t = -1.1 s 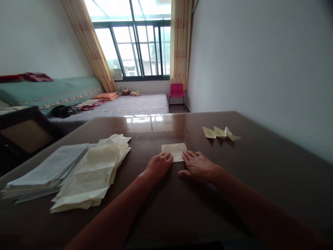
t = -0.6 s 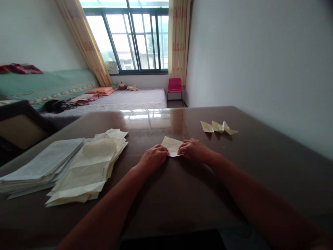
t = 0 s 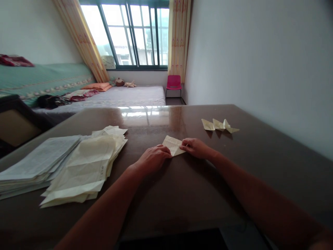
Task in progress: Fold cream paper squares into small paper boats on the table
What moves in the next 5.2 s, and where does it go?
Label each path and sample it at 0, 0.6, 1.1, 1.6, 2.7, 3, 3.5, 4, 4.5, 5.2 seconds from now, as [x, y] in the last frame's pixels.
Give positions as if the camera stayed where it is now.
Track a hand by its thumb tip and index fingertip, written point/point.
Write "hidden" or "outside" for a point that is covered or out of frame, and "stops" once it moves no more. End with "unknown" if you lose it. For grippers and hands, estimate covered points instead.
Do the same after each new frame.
left hand: [166, 157]/[173, 160] [167, 156]/[173, 157] [167, 155]/[174, 154] [173, 159]/[175, 158] [165, 164]/[171, 162] [164, 156]/[168, 157] [172, 164]/[177, 160] [171, 162]/[173, 162] [168, 156]/[165, 157] [168, 150]/[172, 145]
right hand: [181, 148]/[183, 150] [178, 148]/[183, 149] [186, 155]/[184, 154] [184, 152]/[185, 151] [178, 144]/[176, 145] [177, 144]/[176, 146] [180, 141]/[178, 140] [180, 151]/[182, 150] [182, 147]/[181, 135] [183, 141]/[183, 139]

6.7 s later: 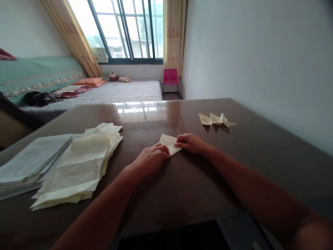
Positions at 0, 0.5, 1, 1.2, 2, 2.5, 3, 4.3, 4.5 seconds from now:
left hand: [165, 157]/[172, 161] [165, 157]/[172, 159] [169, 158]/[178, 156] [169, 159]/[178, 155] [165, 157]/[174, 153] [164, 154]/[169, 155] [160, 152]/[169, 148] [170, 152]/[170, 149] [169, 151]/[170, 150]
right hand: [175, 146]/[179, 146] [174, 146]/[179, 145] [175, 146]/[179, 143] [179, 143]/[182, 141] [180, 151]/[176, 152] [179, 144]/[176, 147] [177, 146]/[174, 148] [183, 161]/[176, 159] [183, 161]/[176, 159]

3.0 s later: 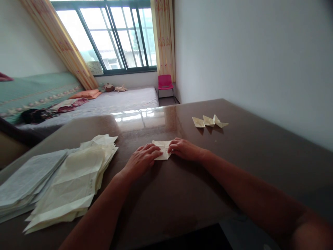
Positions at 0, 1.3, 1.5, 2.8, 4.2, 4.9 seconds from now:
cream folded paper: [163, 149] [169, 155] [169, 155] [169, 155] [167, 150] [167, 152]
left hand: [155, 160]/[164, 155] [165, 159]/[166, 156] [165, 158]/[166, 156] [171, 167]/[174, 161] [163, 154]/[163, 154] [167, 162]/[166, 155]
right hand: [172, 152]/[169, 155] [178, 167]/[172, 165] [179, 167]/[172, 166] [173, 148]/[169, 139] [173, 150]/[171, 151] [173, 161]/[169, 152]

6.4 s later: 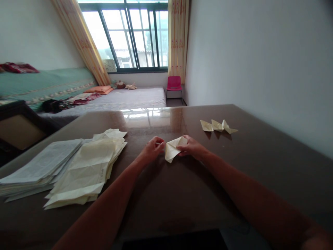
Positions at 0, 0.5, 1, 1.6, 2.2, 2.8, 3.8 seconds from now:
left hand: [168, 144]/[167, 144] [175, 166]/[175, 154] [169, 158]/[172, 159] [169, 157]/[171, 158] [164, 150]/[164, 152] [167, 153]/[172, 150] [165, 154]/[167, 149]
right hand: [174, 148]/[178, 142] [181, 157]/[174, 145] [179, 161]/[173, 151] [178, 155]/[173, 154] [177, 149]/[178, 150] [181, 146]/[177, 146] [175, 152]/[177, 149]

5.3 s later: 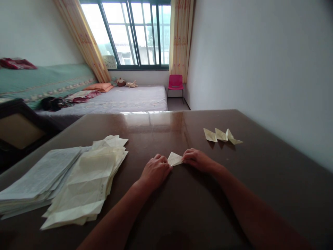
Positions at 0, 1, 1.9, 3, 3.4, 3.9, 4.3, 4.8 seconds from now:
left hand: [172, 167]/[169, 171] [175, 169]/[178, 165] [173, 169]/[174, 168] [172, 169]/[173, 169] [172, 169]/[174, 168] [171, 168]/[174, 169] [171, 168]/[172, 169] [171, 161]/[170, 162]
right hand: [184, 161]/[183, 164] [182, 158]/[179, 157] [192, 164]/[187, 167] [193, 165]/[188, 166] [190, 157]/[187, 157] [183, 160]/[185, 159] [183, 163]/[184, 159] [180, 155]/[182, 162]

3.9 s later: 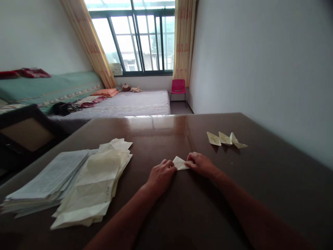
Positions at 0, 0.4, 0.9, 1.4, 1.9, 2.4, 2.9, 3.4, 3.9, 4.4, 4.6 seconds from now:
cream folded paper: [180, 164] [181, 164] [179, 161] [176, 158] [182, 158] [180, 163] [180, 166] stops
left hand: [174, 172]/[178, 173] [174, 172]/[176, 173] [174, 164]/[174, 166] [169, 161]/[171, 161] [172, 163]/[175, 159] [175, 168]/[176, 167] [173, 170]/[175, 169] [174, 170]/[173, 173] [172, 170]/[171, 171] [177, 169]/[174, 171] [177, 167]/[175, 169]
right hand: [187, 164]/[189, 163] [187, 167]/[187, 163] [184, 159]/[185, 166] [182, 167]/[178, 154] [186, 158]/[185, 157] [186, 168]/[185, 167] [192, 174]/[189, 171] [191, 174]/[188, 169] [189, 170]/[184, 167] [187, 168]/[184, 168] [185, 165]/[184, 160]

